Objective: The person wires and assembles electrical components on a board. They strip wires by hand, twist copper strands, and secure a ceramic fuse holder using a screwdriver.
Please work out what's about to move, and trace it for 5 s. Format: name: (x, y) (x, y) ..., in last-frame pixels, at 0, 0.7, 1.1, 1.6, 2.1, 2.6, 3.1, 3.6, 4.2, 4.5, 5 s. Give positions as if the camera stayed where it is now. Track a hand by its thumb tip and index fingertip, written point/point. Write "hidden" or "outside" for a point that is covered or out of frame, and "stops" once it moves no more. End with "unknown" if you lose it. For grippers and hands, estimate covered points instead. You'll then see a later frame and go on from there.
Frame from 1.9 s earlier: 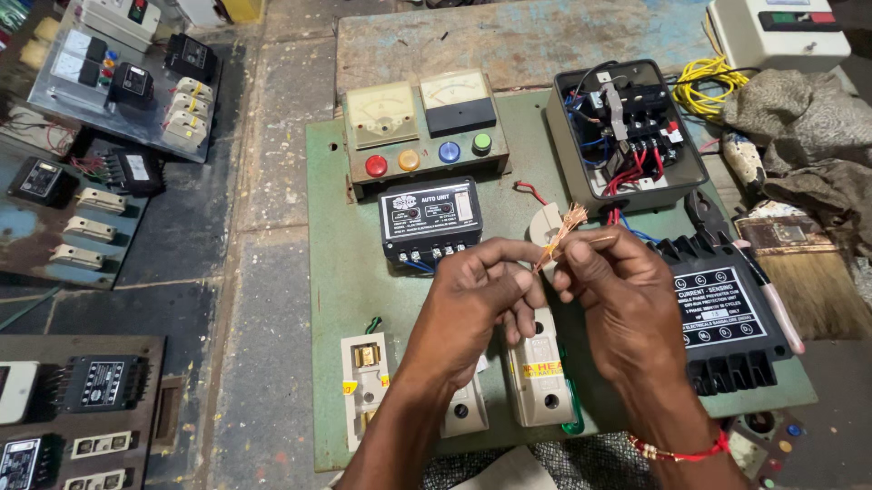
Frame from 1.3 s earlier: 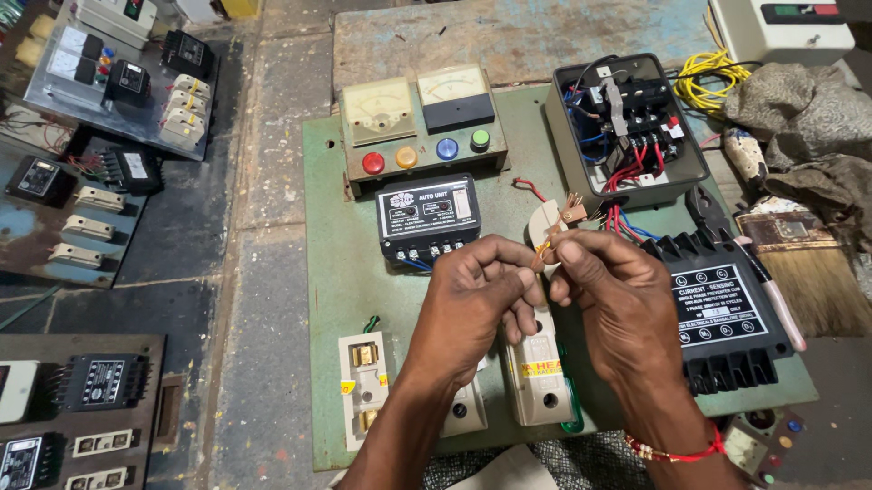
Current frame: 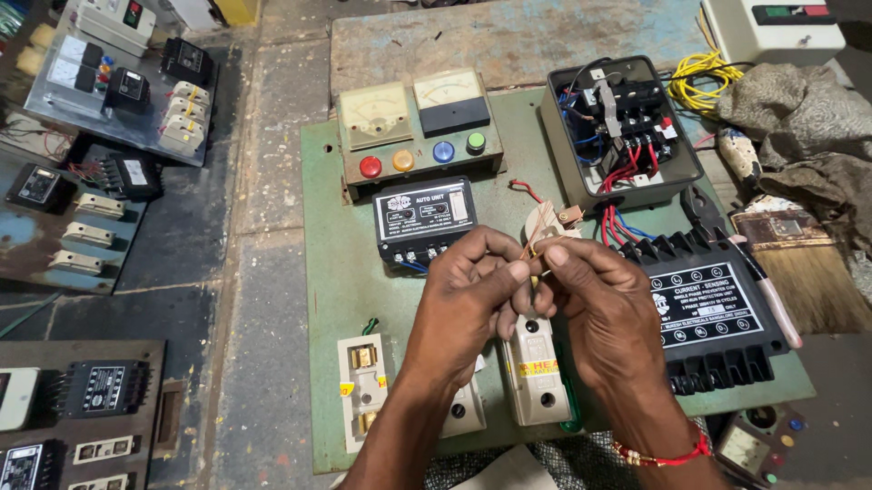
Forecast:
red wire with stripped copper end: (530, 256) (528, 255) (523, 256) (521, 257) (515, 255) (510, 251) (512, 252) (520, 257) (528, 270) (520, 264) (541, 268)
left hand: (524, 263)/(523, 264) (522, 264)/(522, 263) (517, 260)/(518, 263) (519, 260)/(517, 263) (517, 259)/(515, 261) (519, 261)/(518, 260) (517, 263)/(520, 268) (524, 266)/(521, 273) (529, 278)/(534, 277) (518, 269)/(528, 265) (538, 284)/(554, 285)
right hand: (561, 255)/(542, 246) (558, 252)/(541, 244) (556, 253)/(542, 248) (557, 254)/(542, 250) (550, 253)/(541, 252) (546, 259)/(538, 254) (540, 272)/(536, 254) (556, 263)/(548, 253) (578, 254)/(570, 257) (571, 264)/(569, 260) (560, 262)/(562, 272)

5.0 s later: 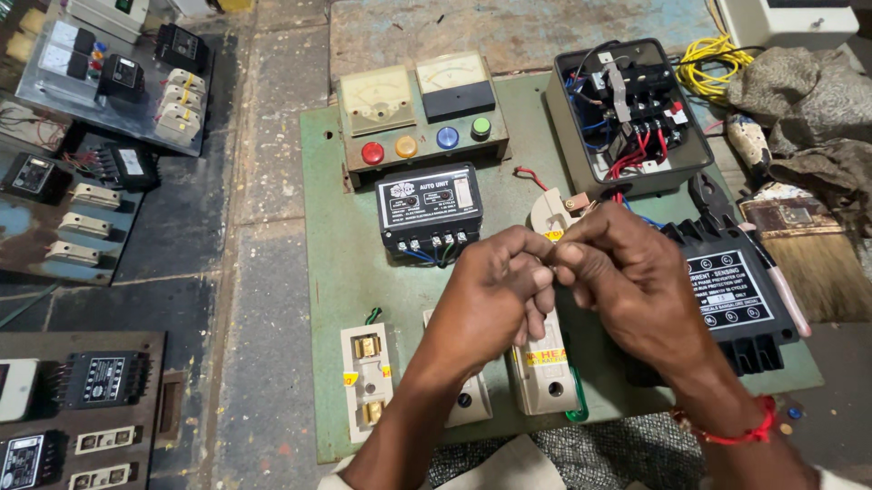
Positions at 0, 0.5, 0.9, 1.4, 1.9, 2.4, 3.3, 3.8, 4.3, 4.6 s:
red wire with stripped copper end: (549, 253) (512, 229) (510, 233) (508, 240) stops
thin copper strands: hidden hidden (595, 255) (564, 274) (561, 273) (544, 290) (558, 281) (576, 278) stops
left hand: (544, 271)/(561, 271) (489, 246)/(501, 233) (567, 272)/(575, 242) (537, 292)/(550, 305) (518, 289)/(529, 306) (518, 296)/(526, 311) (553, 266)/(562, 269) (573, 291)/(585, 298) (569, 291)/(585, 298) (567, 291)/(576, 302)
right hand: (567, 248)/(569, 258) (727, 167)/(729, 181) (638, 217)/(638, 223) (614, 232)/(607, 243) (629, 239)/(611, 242) (580, 271)/(561, 269) (565, 294)/(556, 291) (588, 288)/(586, 239) (584, 287)/(582, 244) (591, 279)/(591, 234)

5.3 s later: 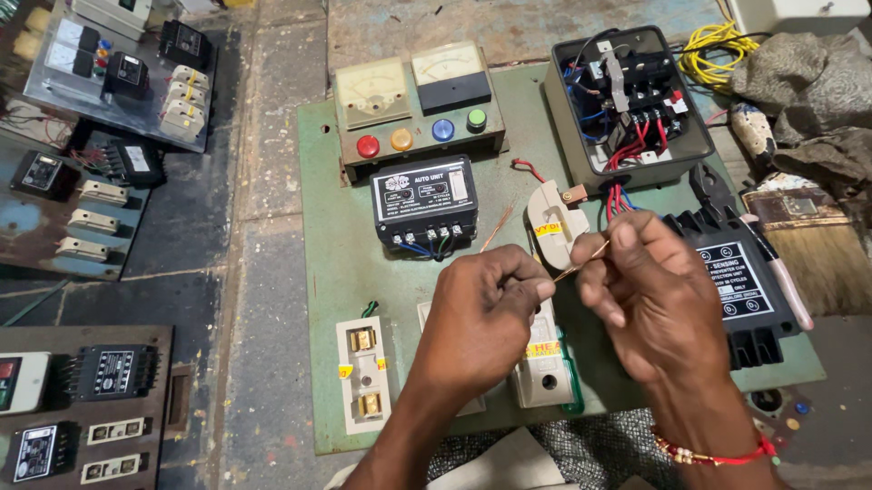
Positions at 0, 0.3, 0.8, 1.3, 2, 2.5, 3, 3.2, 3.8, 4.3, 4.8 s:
red wire with stripped copper end: (493, 234) (493, 234) (493, 234) (493, 234) (493, 234) (456, 261) (459, 241) (449, 224) (490, 218) (499, 226) (508, 227)
thin copper strands: (568, 271) (566, 282) (619, 243) (591, 261) (473, 223) (445, 218) hidden hidden hidden hidden hidden
left hand: (543, 283)/(545, 302) (526, 290)/(542, 295) (469, 277)/(485, 280) (493, 257)/(481, 254) (450, 238)/(464, 245) (436, 235)/(444, 247) (469, 252)/(470, 249) (465, 238)/(473, 253) (482, 258)/(496, 265) (485, 266)/(497, 274) (483, 273)/(492, 270)
right hand: (628, 226)/(614, 239) (616, 226)/(604, 236) (689, 192)/(680, 200) (665, 199)/(658, 206) (523, 233)/(515, 225) (499, 248)/(489, 236) (504, 239)/(492, 226) (496, 216)/(492, 190) (563, 183)/(544, 178) (578, 181)/(560, 177) (589, 178)/(579, 178)

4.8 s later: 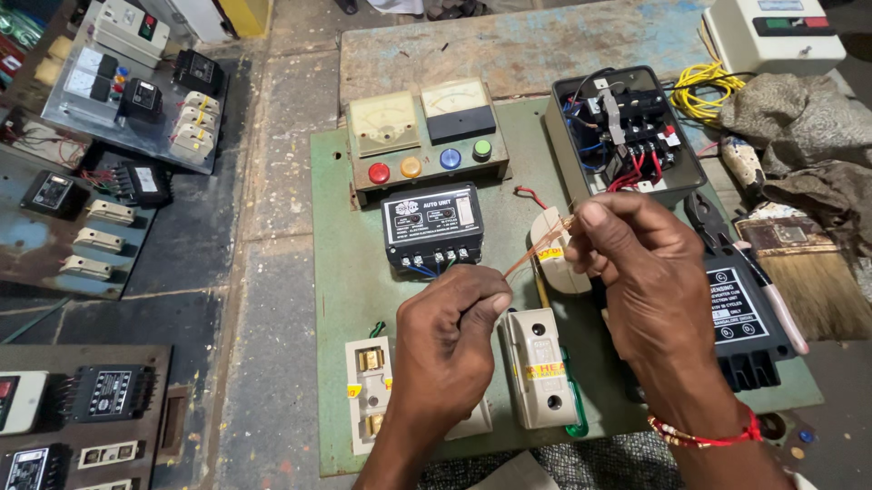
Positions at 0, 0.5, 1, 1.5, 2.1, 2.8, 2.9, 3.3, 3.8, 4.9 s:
red wire with stripped copper end: (525, 257) (514, 259) (514, 267) (515, 271) (506, 263) (509, 245) stops
thin copper strands: hidden hidden hidden hidden hidden hidden hidden (560, 244) (552, 232) (526, 255)
left hand: (496, 299)/(504, 297) (496, 286)/(507, 301) (505, 287)/(511, 303) (501, 291)/(509, 306) (493, 287)/(502, 301) (503, 255)/(506, 250) (523, 258)/(537, 259) (540, 260)/(556, 265) (533, 266)/(542, 273) (503, 253)/(515, 259)
right hand: (597, 210)/(586, 210) (601, 232)/(591, 228) (594, 244)/(580, 249) (613, 210)/(601, 221) (711, 154)/(694, 167) (663, 195)/(646, 207) (638, 205)/(625, 217) (606, 206)/(590, 222) (599, 211)/(572, 214) (554, 246)/(548, 252)

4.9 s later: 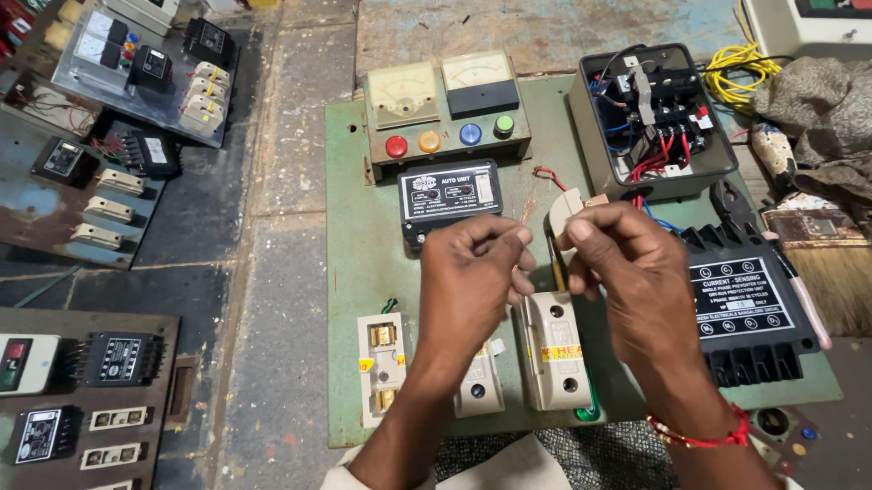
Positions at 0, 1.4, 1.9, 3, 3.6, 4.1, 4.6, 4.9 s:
thin copper strands: (548, 235) (588, 266) (595, 284) (604, 296) (605, 297) (606, 302) (624, 290) (630, 284)
left hand: (524, 232)/(536, 239) (578, 271)/(588, 283) (592, 294)/(596, 308) (595, 311)/(598, 326) (594, 315)/(595, 334) (599, 322)/(595, 336) (625, 297)/(631, 314) (613, 298)/(616, 317)
right hand: (579, 227)/(571, 233) (600, 256)/(590, 242) (613, 272)/(596, 265) (626, 283)/(608, 278) (631, 281)/(609, 277) (637, 277)/(618, 275) (644, 280)/(625, 274) (676, 300)/(711, 253)

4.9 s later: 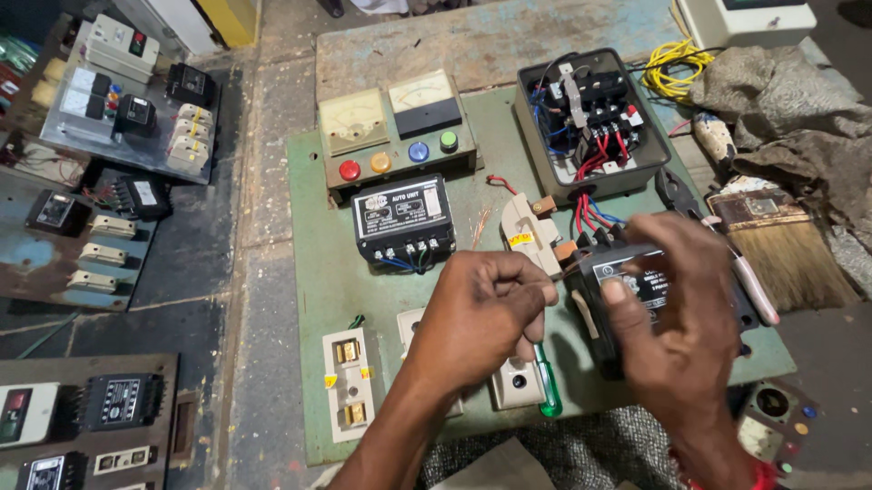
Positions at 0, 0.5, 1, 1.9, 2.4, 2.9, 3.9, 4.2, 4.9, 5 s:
thin copper strands: (563, 275) (578, 291) (595, 309) (586, 309) (583, 309) (577, 305) (584, 303) (582, 317) (595, 308) (597, 310)
left hand: (549, 290)/(554, 307) (547, 320)/(566, 307) (567, 312)/(575, 309) (568, 315)/(570, 314) (563, 307)/(564, 308) (558, 311)/(566, 311) (539, 313)/(558, 306) (534, 309)/(554, 306) (562, 332)/(577, 324) (557, 331)/(572, 320)
right hand: (594, 284)/(618, 238) (586, 351)/(576, 324) (611, 328)/(631, 284) (644, 306)/(597, 315) (629, 326)/(593, 309) (600, 316)/(626, 301) (606, 290)/(603, 329) (613, 322)/(628, 383) (617, 305)/(610, 357) (620, 308)/(622, 359)

